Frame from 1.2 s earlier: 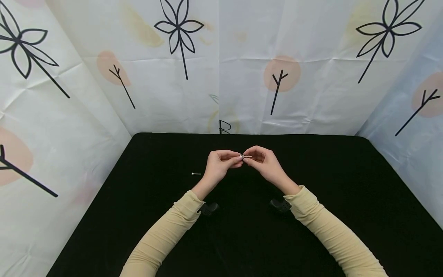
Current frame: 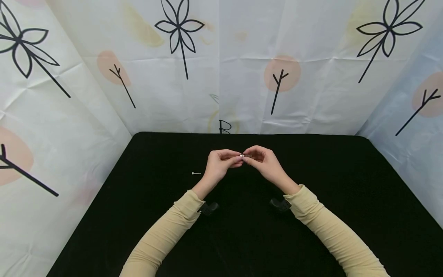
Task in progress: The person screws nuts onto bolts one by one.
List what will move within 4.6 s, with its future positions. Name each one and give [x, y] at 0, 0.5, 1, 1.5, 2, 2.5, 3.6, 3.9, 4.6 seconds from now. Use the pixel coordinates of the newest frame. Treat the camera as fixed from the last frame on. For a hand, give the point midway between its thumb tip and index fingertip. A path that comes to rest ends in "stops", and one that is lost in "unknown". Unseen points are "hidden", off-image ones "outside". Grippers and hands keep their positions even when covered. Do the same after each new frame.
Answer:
small silver bolt: [244, 156] [244, 156] [245, 156] [245, 156] [245, 156] [252, 154] [252, 163] stops
small silver hex nut: [243, 156] [243, 156] [244, 156] [243, 156] [243, 156] [250, 154] [249, 163] stops
left hand: [240, 156] [240, 156] [241, 156] [240, 157] [241, 156] [247, 154] [248, 162] [242, 158] [190, 159]
right hand: [243, 157] [244, 156] [243, 156] [242, 158] [247, 156] [256, 153] [257, 163] [256, 159] [222, 165]

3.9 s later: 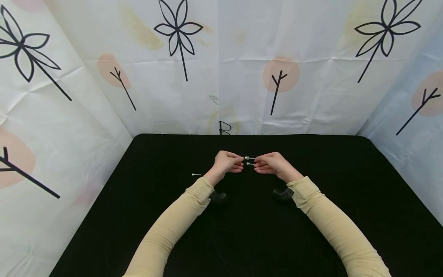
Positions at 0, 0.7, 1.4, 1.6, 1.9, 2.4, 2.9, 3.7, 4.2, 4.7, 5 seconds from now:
small silver bolt: [197, 175] [197, 175] [196, 174] [196, 174] [197, 175] [197, 175] [211, 168] [238, 160] [240, 160] stops
small silver hex nut: hidden [211, 178] [210, 178] [210, 179] [210, 179] [212, 176] [229, 165] [242, 159] [245, 159] stops
left hand: [242, 158] [190, 160] [191, 172] [191, 173] [192, 174] [193, 176] [207, 170] [234, 160] [237, 161] stops
right hand: [256, 160] [222, 165] [210, 176] [209, 178] [208, 180] [211, 176] [228, 165] [243, 158] [244, 159] stops

